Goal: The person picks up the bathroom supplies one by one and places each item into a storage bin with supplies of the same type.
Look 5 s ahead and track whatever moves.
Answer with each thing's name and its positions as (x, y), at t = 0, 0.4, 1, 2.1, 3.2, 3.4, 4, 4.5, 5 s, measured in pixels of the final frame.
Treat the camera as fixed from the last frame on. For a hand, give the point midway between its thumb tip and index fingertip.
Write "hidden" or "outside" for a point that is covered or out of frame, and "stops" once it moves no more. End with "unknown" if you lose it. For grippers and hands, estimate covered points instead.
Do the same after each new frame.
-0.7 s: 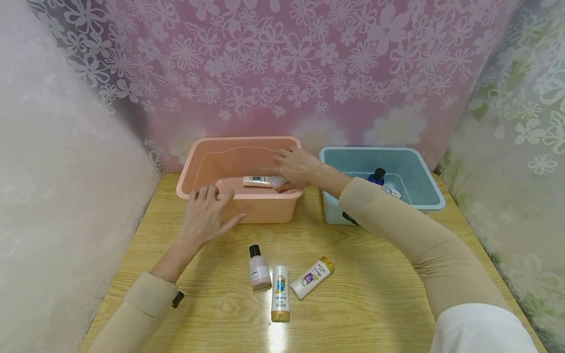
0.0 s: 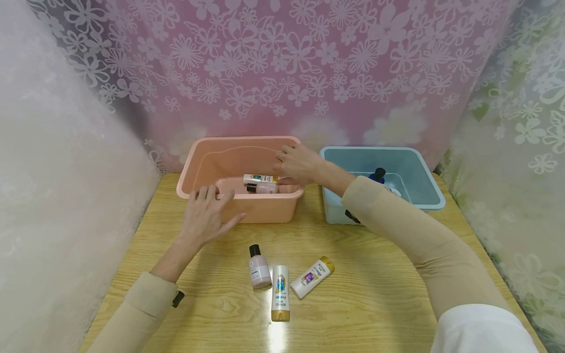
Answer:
right hand: (282, 176) (284, 175) (278, 184) (293, 210) (301, 242) (303, 245) (310, 260) (310, 270) (308, 277)

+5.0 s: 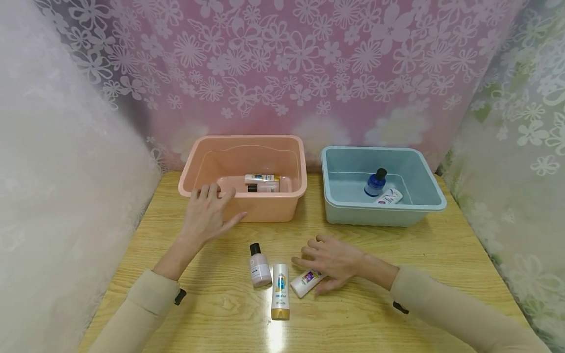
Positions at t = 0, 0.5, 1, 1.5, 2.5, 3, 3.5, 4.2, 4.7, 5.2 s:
white bottle with purple label and gold cap: (313, 276) (312, 277) (313, 277) (314, 277) (314, 276) (316, 273) (317, 268) (320, 260) (324, 255) (327, 245)
right hand: (309, 276) (309, 276) (311, 279) (313, 280) (316, 279) (318, 276) (319, 272) (322, 263) (326, 258) (330, 249)

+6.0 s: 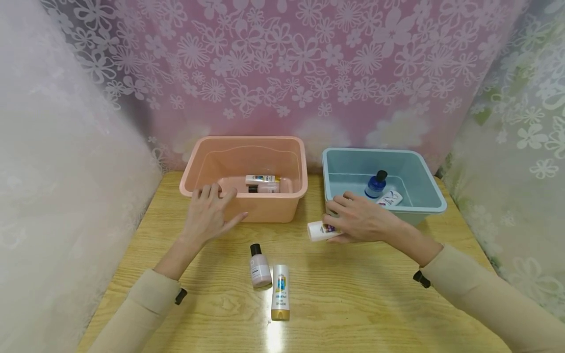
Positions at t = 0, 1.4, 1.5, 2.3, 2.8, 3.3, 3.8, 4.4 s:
white bottle with purple label and gold cap: (333, 227) (351, 202) (353, 200) (364, 193) stops
right hand: (334, 230) (353, 203) (354, 202) (365, 195) (369, 192) stops

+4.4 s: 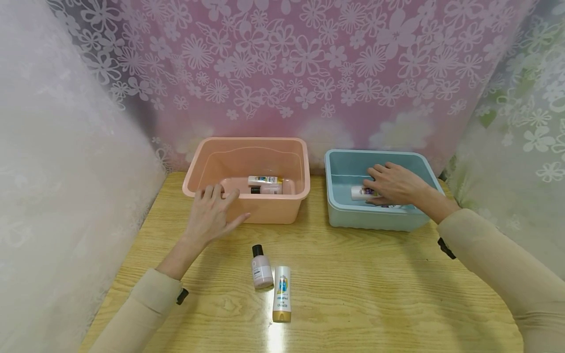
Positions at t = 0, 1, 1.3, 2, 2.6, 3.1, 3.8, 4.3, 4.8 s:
right hand: (375, 193) (382, 191) (382, 186) (382, 184) (378, 184) (367, 189) (349, 194) (340, 195) (326, 197)

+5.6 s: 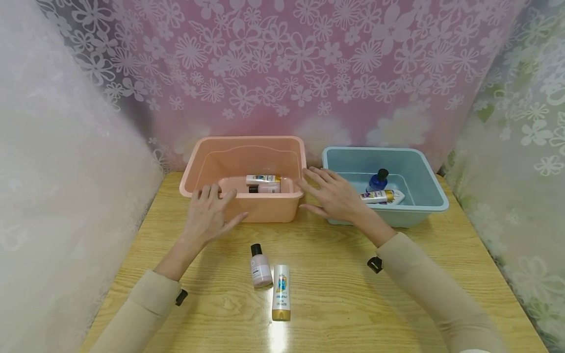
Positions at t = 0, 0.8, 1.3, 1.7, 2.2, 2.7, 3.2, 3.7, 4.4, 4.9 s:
left hand: (245, 205) (246, 205) (248, 204) (252, 218) (257, 237) (264, 253) (270, 265) (274, 271) stops

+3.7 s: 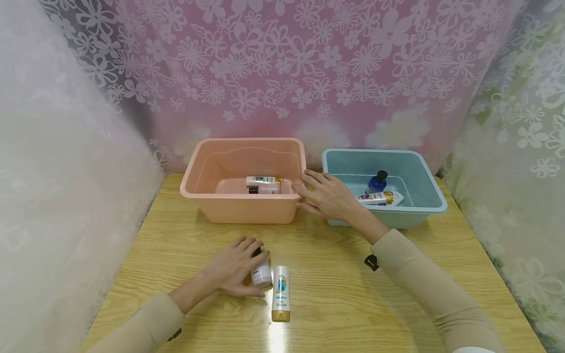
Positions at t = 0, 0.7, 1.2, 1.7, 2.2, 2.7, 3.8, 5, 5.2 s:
pale pink bottle with black cap: (260, 268) (261, 268) (261, 268) (261, 267) (260, 264) (259, 258) (257, 246) (257, 214) (256, 210)
left hand: (273, 271) (277, 275) (276, 274) (276, 273) (275, 271) (273, 263) (272, 253) (270, 222) (271, 217)

